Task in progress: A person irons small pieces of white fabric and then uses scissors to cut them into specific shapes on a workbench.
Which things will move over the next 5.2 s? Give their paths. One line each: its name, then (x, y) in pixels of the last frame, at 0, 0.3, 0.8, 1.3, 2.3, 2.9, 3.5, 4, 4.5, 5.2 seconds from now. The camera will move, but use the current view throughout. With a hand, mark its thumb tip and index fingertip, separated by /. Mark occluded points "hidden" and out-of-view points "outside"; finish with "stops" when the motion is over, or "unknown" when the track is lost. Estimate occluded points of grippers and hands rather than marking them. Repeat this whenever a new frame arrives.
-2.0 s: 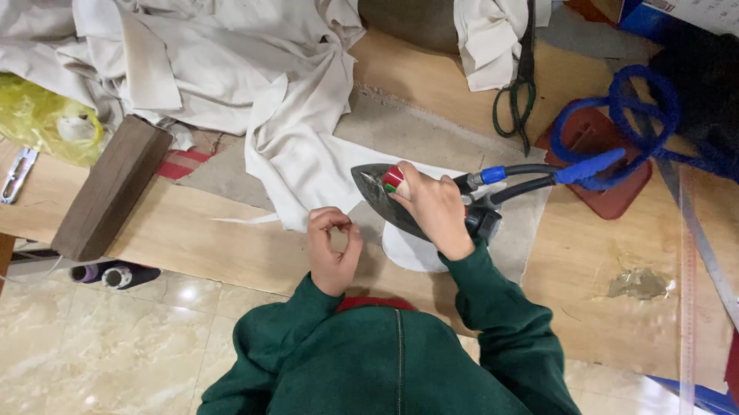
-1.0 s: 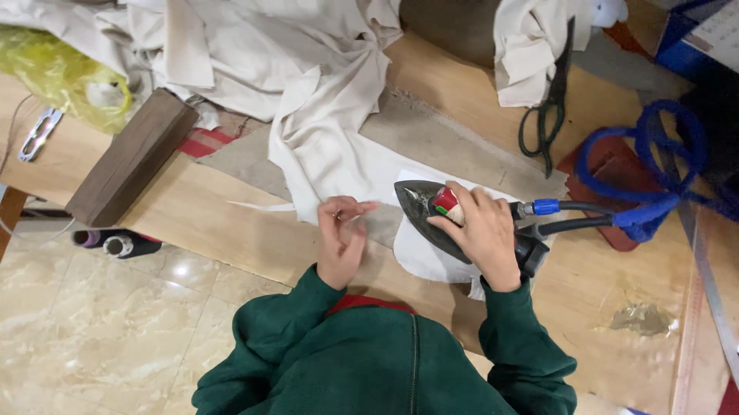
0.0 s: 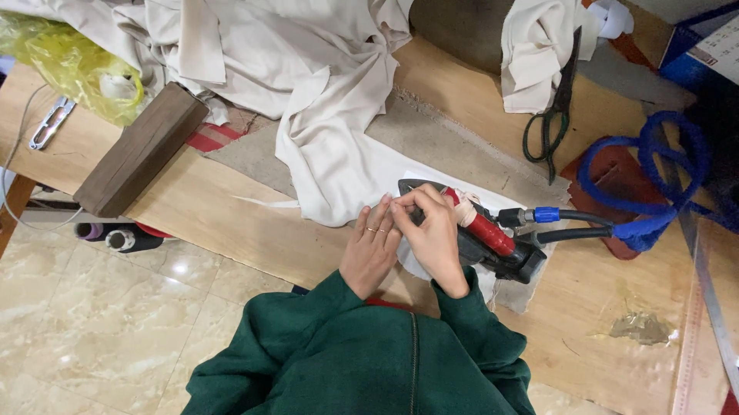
steam iron with red handle: (471, 231) (471, 231) (471, 231) (471, 231) (466, 222) (505, 241) (517, 245) (517, 245) (517, 245) (508, 241)
left hand: (390, 242)/(395, 230) (392, 243)/(402, 218) (393, 242)/(406, 216) (399, 239)/(397, 238) (332, 238)/(337, 233) (360, 232)/(362, 223) (399, 248)/(398, 254) (411, 249)/(410, 250) (408, 254)/(408, 255) (327, 231)/(330, 228)
right hand: (393, 207)/(393, 207) (395, 211)/(397, 213) (400, 209)/(402, 210) (429, 201)/(427, 202) (436, 215)/(460, 191) (485, 238)/(510, 220) (420, 217)/(419, 213) (422, 214)/(421, 217) (457, 211)/(457, 213) (479, 234)/(517, 228)

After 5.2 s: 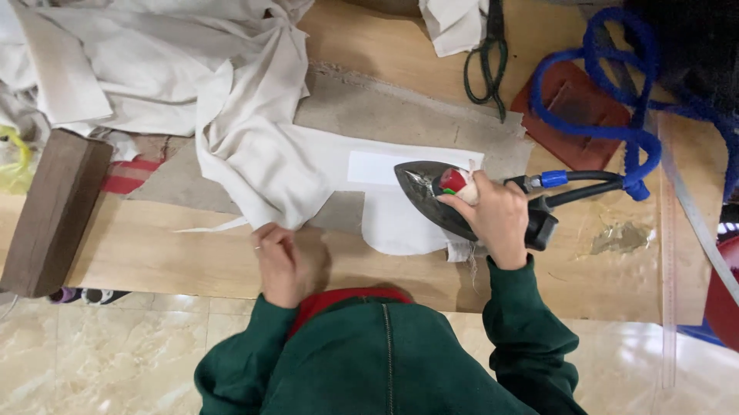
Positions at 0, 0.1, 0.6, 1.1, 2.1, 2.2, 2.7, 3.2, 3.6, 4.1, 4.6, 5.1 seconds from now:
steam iron with red handle: (468, 204) (460, 201) (390, 186) (465, 192) (378, 188) (376, 192) (372, 205) (375, 206) (412, 201) (388, 191) (374, 188) (377, 188)
left hand: (287, 240)/(288, 237) (282, 245)/(284, 243) (310, 231)/(315, 228) (316, 222)/(319, 217) (246, 214)/(249, 207) (244, 215)/(247, 210) (254, 213)/(251, 204) (252, 215)/(251, 207) (259, 210)/(256, 204) stops
right hand: (439, 201)/(476, 185) (428, 202)/(464, 189) (346, 196)/(376, 171) (434, 196)/(460, 176) (343, 188)/(375, 167) (343, 189)/(374, 169) (347, 186)/(383, 166) (359, 187)/(394, 174) (400, 188)/(431, 175) (360, 181)/(394, 163) (356, 175)/(378, 156) (358, 184)/(373, 150)

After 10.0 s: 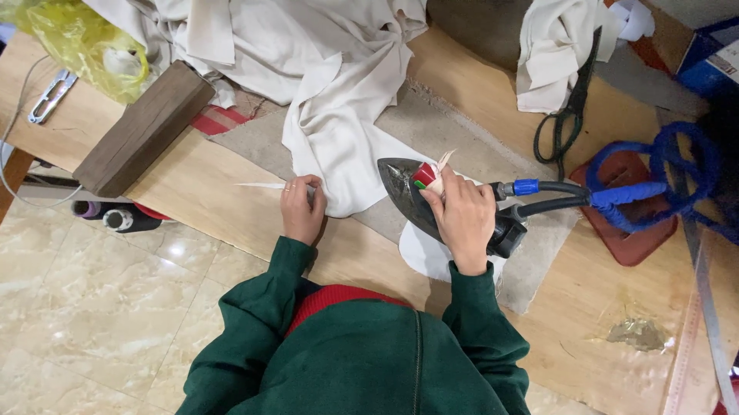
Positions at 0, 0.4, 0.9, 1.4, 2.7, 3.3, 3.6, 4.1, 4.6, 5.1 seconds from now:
steam iron with red handle: (443, 204) (446, 203) (484, 224) (520, 243) (509, 244) (666, 244) (641, 203) (642, 193) (650, 196) (650, 196)
white fabric piece with pocket flap: (365, 160) (365, 160) (365, 160) (365, 160) (365, 160) (365, 160) (365, 160) (365, 160) (365, 160) (409, 175)
left hand: (317, 189)/(318, 183) (317, 189)/(317, 183) (316, 189)/(317, 183) (319, 187)/(320, 181) (317, 188)/(318, 182) (319, 188)/(322, 183) (320, 189)/(322, 183) (322, 188)/(321, 184) (357, 191)/(362, 182) (391, 158)/(388, 147)
right hand: (422, 191)/(444, 172) (424, 190)/(444, 170) (471, 211)/(483, 193) (523, 226)/(530, 219) (502, 238)/(526, 214) (678, 223)/(707, 219) (654, 176)/(680, 177) (659, 172)/(691, 164) (537, 231)/(542, 225) (523, 224)/(527, 220)

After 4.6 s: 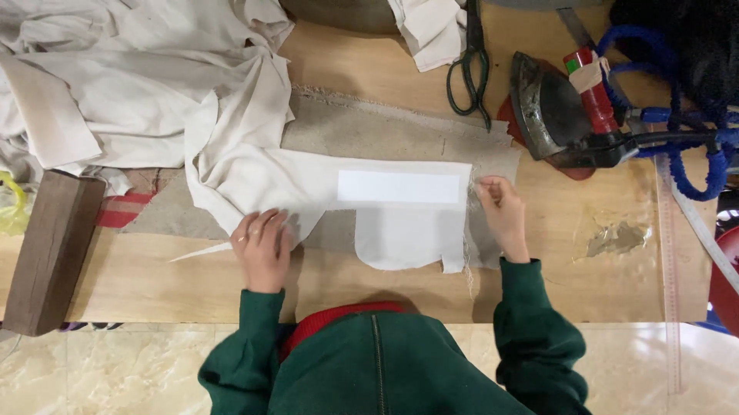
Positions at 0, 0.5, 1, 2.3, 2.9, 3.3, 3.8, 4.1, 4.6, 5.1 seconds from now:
white fabric piece with pocket flap: (335, 184) (336, 182) (337, 183) (338, 191) (334, 194) (291, 249) (318, 179) (324, 170) (328, 181) (321, 170)
left hand: (286, 226)/(285, 216) (307, 178)/(299, 169) (304, 171)/(300, 174) (316, 180)/(311, 172) (302, 187)/(300, 188) (202, 243)/(199, 235) (299, 131)/(299, 130) (315, 118)/(319, 111) (328, 159)/(329, 144) (338, 208)/(328, 183)
right hand: (479, 188)/(482, 180) (465, 184)/(469, 178) (471, 181)/(471, 180) (472, 195)/(468, 188) (474, 202)/(474, 199) (436, 309)/(433, 303) (436, 227)/(438, 220) (438, 217)/(439, 213) (407, 232)/(406, 222) (463, 88)/(477, 68)

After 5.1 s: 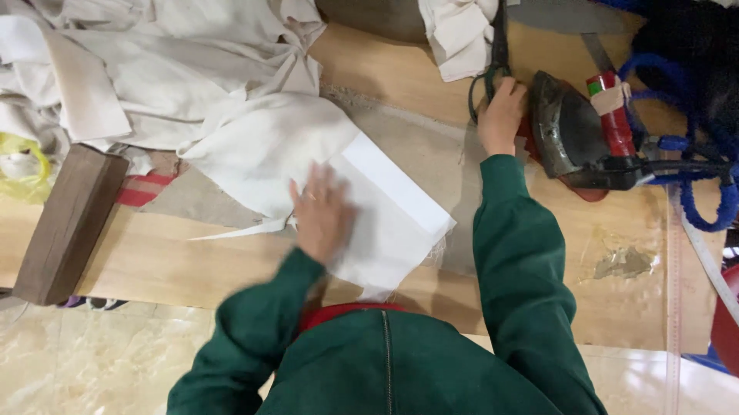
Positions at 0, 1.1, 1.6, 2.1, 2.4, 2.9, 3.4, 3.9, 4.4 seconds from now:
large dark tailor's scissors: (497, 65) (499, 315) (509, 324) (485, 293) (482, 291) (460, 269) (437, 254) (416, 240) (403, 226)
left hand: (354, 207)/(347, 181) (406, 276)/(408, 254) (412, 260)/(404, 262) stops
right hand: (486, 102)/(501, 83) (507, 332)/(484, 300) (513, 339)/(492, 305) (486, 311)/(469, 273) (481, 304)/(466, 273) (462, 283)/(447, 255) (433, 262)/(427, 237) (410, 242)/(402, 222) (405, 232)/(399, 214)

